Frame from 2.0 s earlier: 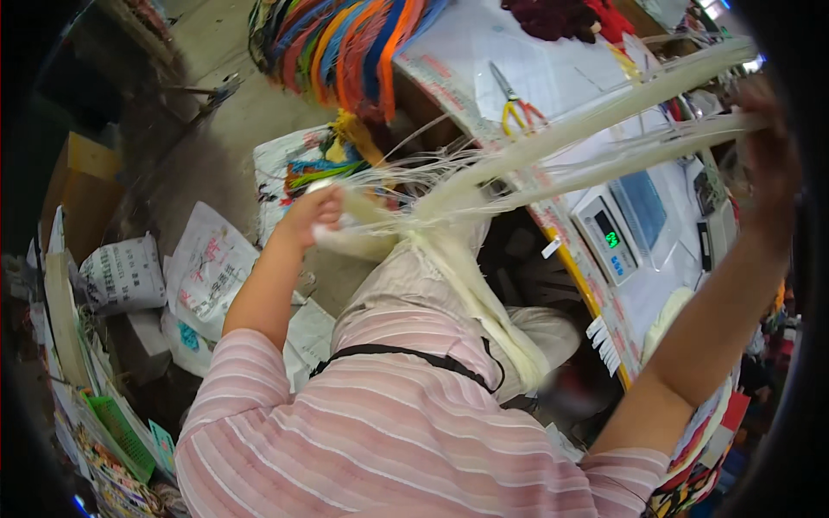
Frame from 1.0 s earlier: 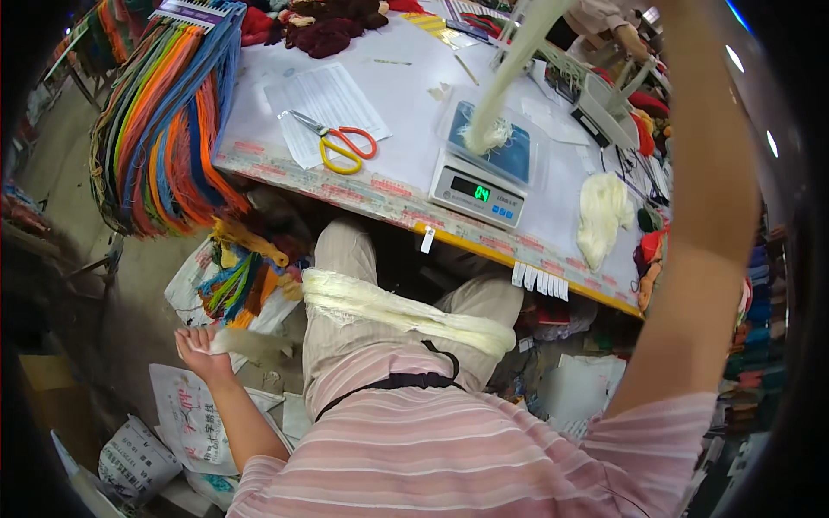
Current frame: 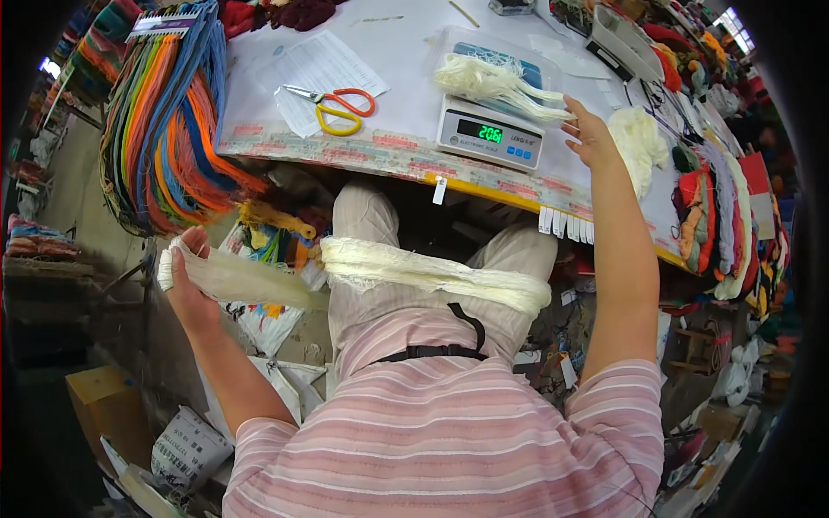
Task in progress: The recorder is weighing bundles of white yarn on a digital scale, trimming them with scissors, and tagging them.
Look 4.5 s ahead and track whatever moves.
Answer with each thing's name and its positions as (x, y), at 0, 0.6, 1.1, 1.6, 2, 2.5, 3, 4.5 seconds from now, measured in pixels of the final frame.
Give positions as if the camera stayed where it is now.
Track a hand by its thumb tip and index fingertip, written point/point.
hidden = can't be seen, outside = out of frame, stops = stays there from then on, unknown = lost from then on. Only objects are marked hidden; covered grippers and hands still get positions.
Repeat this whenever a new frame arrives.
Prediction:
large white yarn hank: (220, 276) (220, 263) (214, 279) (209, 287) (217, 291) (224, 290) (217, 293) (306, 239)
small white yarn bundle: (492, 85) (404, 117) (285, 179) (274, 190) (279, 191) (278, 195) (273, 193) (354, 164)
left hand: (173, 250)/(189, 231) (180, 247)/(209, 206) (180, 256)/(217, 209) (184, 264)/(214, 217) (183, 267)/(225, 215) (188, 266)/(230, 215) (194, 267)/(221, 223) (350, 225)/(353, 221)
right hand: (566, 96)/(564, 109) (391, 34)/(374, 43) (225, 253)/(230, 248) (225, 244)/(226, 245) (223, 268)/(221, 256) (225, 270)/(229, 261) (223, 265)/(225, 256) (445, 190)/(449, 201)

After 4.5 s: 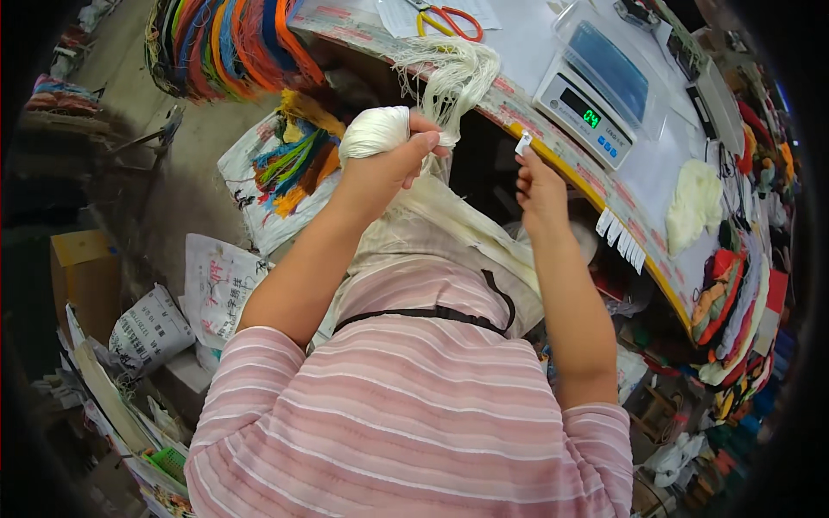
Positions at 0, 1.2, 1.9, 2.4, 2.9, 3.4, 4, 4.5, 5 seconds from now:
large white yarn hank: (377, 133) (379, 133) (389, 153) (391, 147) (261, 165) (242, 155) (290, 143) (295, 134) (283, 132)
small white yarn bundle: (451, 80) (438, 75) (442, 88) (443, 85) (470, 138) (454, 221) hidden hidden hidden
white numbered tag: (523, 144) (427, 172) (436, 166) (437, 171) hidden hidden hidden hidden hidden
left hand: (436, 136)/(438, 134) (447, 153)/(439, 160) (448, 167)/(446, 176) (451, 174)/(447, 171) (205, 117)/(221, 95) (197, 108)/(204, 95) (293, 162)/(333, 71) (322, 154)/(346, 89) (309, 157)/(338, 84)
right hand: (527, 148)/(524, 161) (455, 157)/(445, 110) (473, 199)/(461, 186) (470, 190)/(462, 173) (671, 228)/(663, 210) (654, 335)/(650, 327) (387, 167)/(383, 129) (347, 150)/(349, 145) (346, 137)/(346, 134)

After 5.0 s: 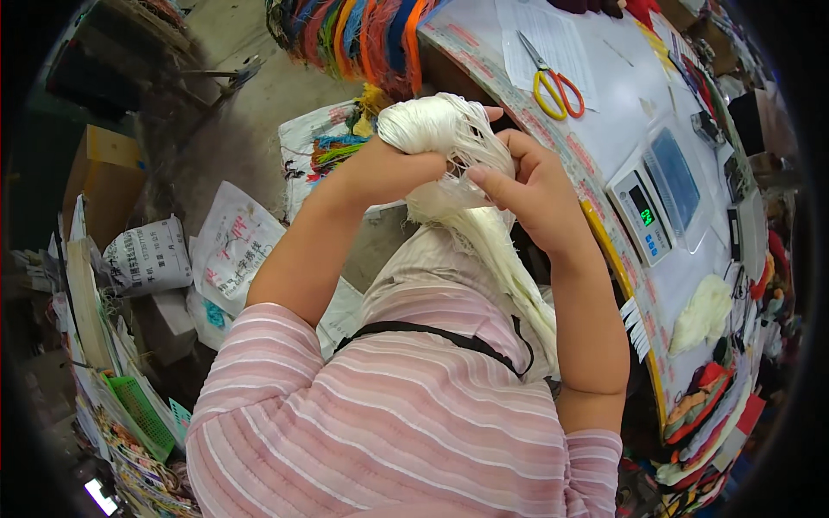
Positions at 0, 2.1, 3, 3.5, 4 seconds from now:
large white yarn hank: (425, 132) (335, 219) (294, 222) (270, 184) (240, 110)
small white yarn bundle: (490, 153) hidden hidden hidden (741, 164)
left hand: (440, 166)/(489, 115) (272, 214)/(267, 221) (255, 195)/(259, 196) (231, 141)/(243, 128) (216, 80)/(243, 56)

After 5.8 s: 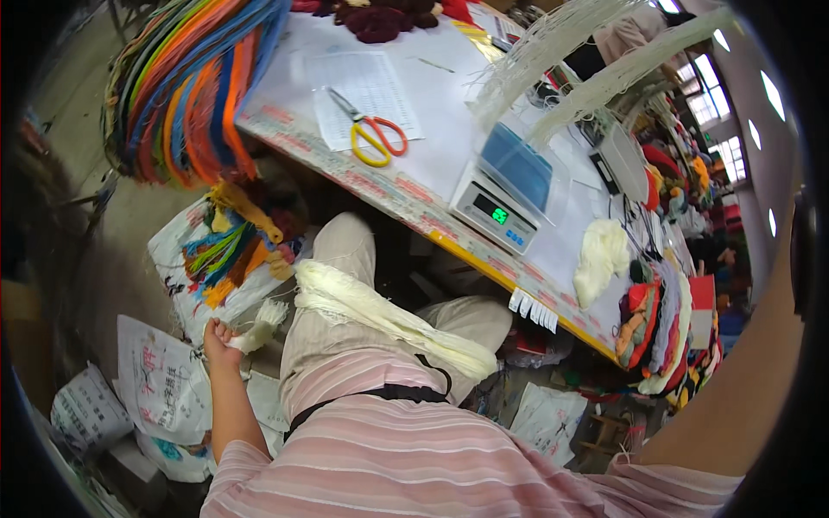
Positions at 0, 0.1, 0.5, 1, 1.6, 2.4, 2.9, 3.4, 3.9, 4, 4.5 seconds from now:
large white yarn hank: (256, 330) (261, 327) (255, 315) (241, 299) (242, 292) (402, 296) (416, 287) (406, 285) (406, 293) (408, 298) (414, 305)
small white yarn bundle: hidden (594, 86) (526, 172) (520, 175) (520, 173) (436, 326) (435, 301) (353, 283) (353, 279) (354, 280) (355, 286)
white numbered tag: (552, 322) (552, 322) (552, 322) (552, 322) (552, 322) (552, 322) (557, 320) (455, 307) (448, 331) (449, 337) (459, 327)
left hand: (212, 315)/(215, 320) (216, 312)/(220, 317) (216, 302)/(220, 305) (197, 270)/(201, 275) (195, 259)/(201, 260) (443, 314)/(441, 311) (456, 304)/(459, 296) (451, 297)/(454, 287) (453, 317)/(457, 294) (452, 319)/(458, 296) (451, 328)/(458, 312)

